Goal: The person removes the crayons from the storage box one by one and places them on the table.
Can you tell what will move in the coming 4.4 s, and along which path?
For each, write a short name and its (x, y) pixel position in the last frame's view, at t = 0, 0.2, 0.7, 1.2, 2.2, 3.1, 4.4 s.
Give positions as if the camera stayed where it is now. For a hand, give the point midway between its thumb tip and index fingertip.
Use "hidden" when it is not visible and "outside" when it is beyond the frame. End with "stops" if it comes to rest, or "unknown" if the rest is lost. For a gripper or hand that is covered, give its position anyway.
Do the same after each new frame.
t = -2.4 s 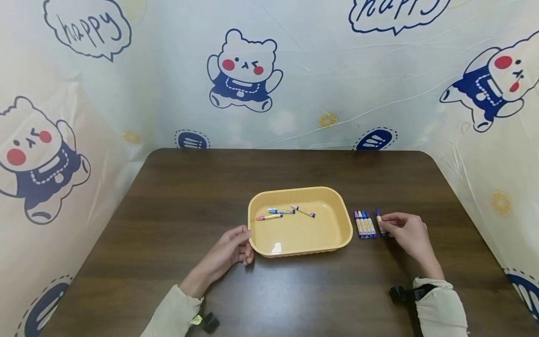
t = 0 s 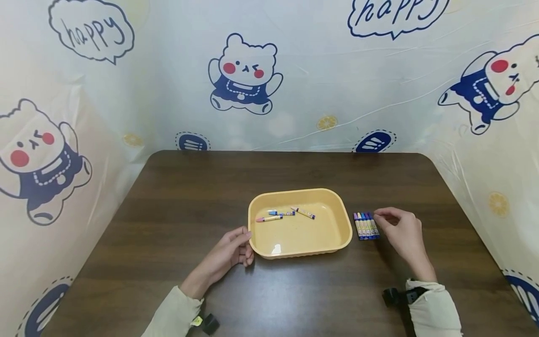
white crayon: (304, 213) (304, 213) (304, 213) (304, 213) (302, 212) (301, 216) (311, 204)
right hand: (368, 215) (364, 212) (347, 203) (324, 196) (298, 213) (297, 216) (306, 206)

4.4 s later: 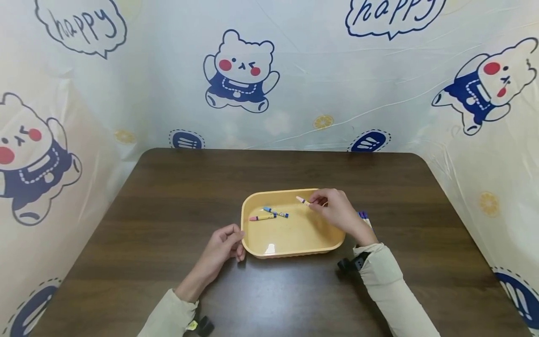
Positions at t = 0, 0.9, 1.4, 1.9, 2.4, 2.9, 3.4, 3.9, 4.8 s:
white crayon: (307, 203) (369, 207) (378, 220) (376, 223) stops
right hand: (302, 205) (362, 207) (373, 220) (370, 221) (368, 222) (370, 221) (371, 217) (363, 214) (294, 202)

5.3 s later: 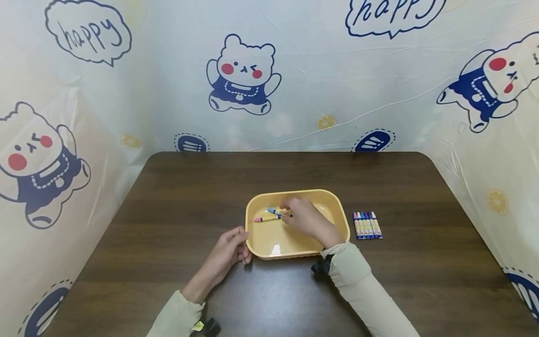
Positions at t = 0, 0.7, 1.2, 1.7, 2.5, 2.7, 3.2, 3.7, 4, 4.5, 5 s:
light blue crayon: (280, 213) (282, 219) (282, 219) (287, 211) (341, 200) (364, 203) (387, 214) (383, 222) stops
right hand: (274, 213) (278, 220) (278, 221) (283, 212) (335, 203) (360, 207) (383, 218) (378, 223) stops

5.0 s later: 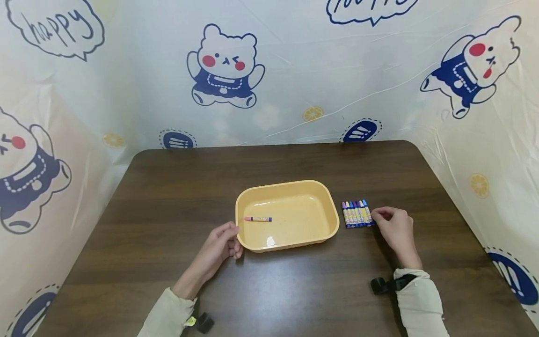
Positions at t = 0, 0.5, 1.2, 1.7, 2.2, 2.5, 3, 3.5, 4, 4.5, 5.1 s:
pink crayon: (259, 219) (259, 219) (259, 219) (259, 219) (259, 219) (259, 219) (257, 220) (258, 223) (257, 218) (277, 198) (352, 196)
right hand: (366, 212) (366, 212) (348, 203) (322, 195) (274, 195) (255, 209) (254, 222) (256, 225) (254, 220) (274, 203) (348, 201)

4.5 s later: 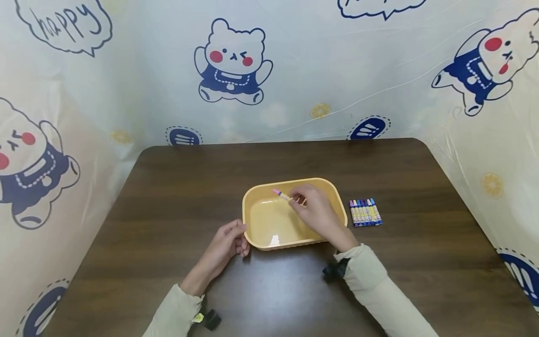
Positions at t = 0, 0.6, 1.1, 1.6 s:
pink crayon: (285, 197) (360, 194) (382, 206) (380, 211)
right hand: (282, 201) (357, 200) (379, 211) (376, 215)

